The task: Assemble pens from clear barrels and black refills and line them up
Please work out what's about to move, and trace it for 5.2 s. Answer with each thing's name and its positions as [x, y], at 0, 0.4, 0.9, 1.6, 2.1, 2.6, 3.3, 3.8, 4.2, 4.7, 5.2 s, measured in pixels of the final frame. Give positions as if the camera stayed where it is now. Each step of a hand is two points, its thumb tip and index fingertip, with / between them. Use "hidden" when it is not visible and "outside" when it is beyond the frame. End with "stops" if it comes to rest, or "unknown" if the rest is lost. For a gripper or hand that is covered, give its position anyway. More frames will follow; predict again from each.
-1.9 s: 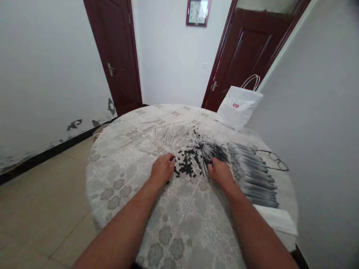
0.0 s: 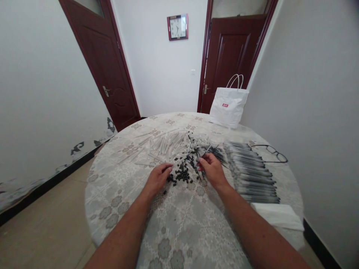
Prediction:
clear pen barrel: [173, 165] [180, 164] [181, 164] [181, 166] [181, 167] [182, 165] [180, 165] [179, 169] [169, 163] [167, 166] [168, 166]
black pen refill: [204, 154] [205, 156] [204, 156] [203, 157] [199, 161] [200, 158] [186, 164] hidden hidden hidden hidden
left hand: [171, 168]/[174, 166] [174, 169]/[176, 167] [174, 169]/[177, 167] [173, 170]/[178, 167] [176, 171]/[179, 169] [177, 171]/[179, 169] [176, 171]/[177, 164] [175, 167]/[178, 165] [167, 162]/[169, 163] [163, 160]/[167, 163] [166, 161]/[166, 163]
right hand: [200, 158]/[201, 159] [201, 158]/[202, 157] [200, 159]/[202, 157] [199, 159]/[199, 159] [195, 163]/[195, 160] [202, 158]/[204, 150] [194, 163]/[192, 162] [185, 174]/[185, 178] [194, 165]/[192, 165] [197, 173]/[195, 172] [199, 178]/[197, 179]

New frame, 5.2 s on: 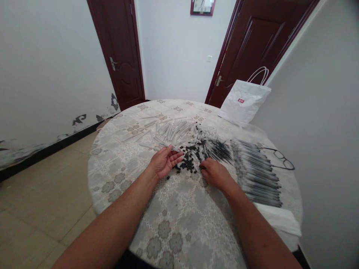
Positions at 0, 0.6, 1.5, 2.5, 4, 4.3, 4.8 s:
clear pen barrel: [174, 152] [179, 153] [181, 154] [182, 154] [183, 157] stops
left hand: [173, 147]/[173, 149] [181, 152]/[181, 153] [182, 152]/[182, 153] [183, 154]/[182, 153] [186, 156]/[185, 158] stops
right hand: [203, 170]/[201, 170] [192, 161]/[192, 159] [191, 164]/[190, 157] [191, 161]/[190, 158] [195, 162]/[194, 162] stops

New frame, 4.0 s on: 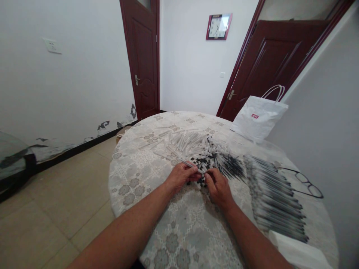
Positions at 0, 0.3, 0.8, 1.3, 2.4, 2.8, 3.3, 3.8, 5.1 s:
clear pen barrel: [195, 169] [196, 169] [195, 170] [195, 170] [196, 169] [197, 168] [199, 167] [202, 165] [203, 165]
left hand: [198, 168]/[197, 170] [199, 168]/[198, 170] [199, 169]/[198, 171] [199, 170]/[198, 171] [199, 169]/[197, 168] [199, 167]/[197, 167] [196, 165]/[193, 165] [192, 163]/[190, 162] [187, 158]/[187, 160]
right hand: [207, 175]/[205, 175] [205, 177]/[204, 178] [206, 178]/[205, 177] [207, 177]/[205, 183] [207, 176]/[205, 179] [208, 173]/[207, 182] [210, 173]/[209, 179] [217, 168]/[212, 181] [221, 167]/[217, 178]

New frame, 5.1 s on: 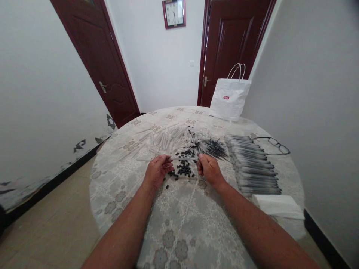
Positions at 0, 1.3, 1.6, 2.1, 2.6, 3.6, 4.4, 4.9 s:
clear pen barrel: [184, 158] [187, 162] [209, 152] [207, 152] [203, 152] [214, 147] [192, 156] [190, 158]
small black end cap: hidden hidden hidden hidden [204, 192] [204, 183] hidden hidden
left hand: [167, 156]/[169, 157] [179, 163]/[179, 163] [189, 171]/[194, 169] [194, 173]/[194, 174] [186, 165]/[190, 162] [205, 188]/[208, 186] [179, 156]/[180, 156] [180, 157]/[182, 155]
right hand: [200, 155]/[199, 167] [195, 164]/[192, 162] [210, 154]/[209, 153] [208, 155]/[206, 154] [205, 155]/[203, 152] [214, 149]/[215, 148] [199, 161]/[198, 160] [199, 162]/[198, 161]

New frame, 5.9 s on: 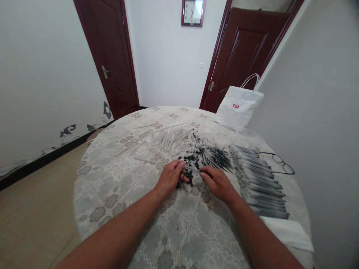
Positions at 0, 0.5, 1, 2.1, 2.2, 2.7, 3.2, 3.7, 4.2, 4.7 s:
clear pen barrel: [192, 169] [194, 171] [193, 168] [193, 170] [195, 170] [260, 164] [254, 164] hidden hidden hidden
clear pen barrel: hidden hidden hidden hidden hidden hidden hidden hidden [176, 150] [178, 159]
left hand: [186, 163]/[187, 168] [189, 163]/[188, 166] [184, 161]/[187, 164] [190, 166]/[192, 166] [191, 168]/[193, 168] [181, 160]/[183, 159] [178, 160]/[180, 158] [176, 161]/[180, 160] [164, 156]/[167, 154] [168, 157]/[171, 156]
right hand: [201, 175]/[198, 174] [203, 174]/[202, 176] [200, 173]/[199, 176] [198, 174]/[196, 173] [198, 176]/[196, 174] [262, 168]/[259, 167] [256, 167]/[253, 166] [191, 162]/[186, 158] [181, 153]/[176, 150] [181, 164]/[179, 163]

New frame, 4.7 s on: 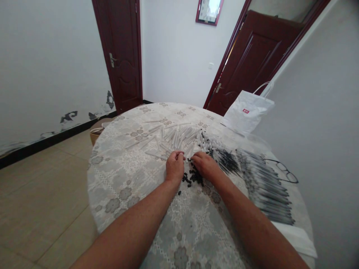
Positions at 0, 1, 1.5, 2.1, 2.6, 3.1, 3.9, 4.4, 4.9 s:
clear pen barrel: [191, 158] [225, 164] [221, 166] [223, 165] [214, 168] [195, 167] [199, 166] [205, 175] [209, 179]
black pen refill: hidden hidden hidden hidden hidden [215, 164] [219, 163] [207, 180] [215, 175]
left hand: [182, 155]/[184, 154] [203, 190]/[195, 166] [208, 170]/[201, 155] [194, 155]/[194, 154] [212, 173]/[212, 171] [198, 161]/[196, 158] [200, 162]/[197, 158] [209, 169]/[209, 170] [213, 178]/[214, 179]
right hand: [194, 162]/[191, 161] [236, 159]/[231, 157] [233, 159]/[227, 158] [231, 160]/[225, 160] [220, 163]/[214, 166] [217, 170]/[220, 170] [222, 164]/[219, 165] [212, 174]/[210, 174] [220, 164]/[216, 166]

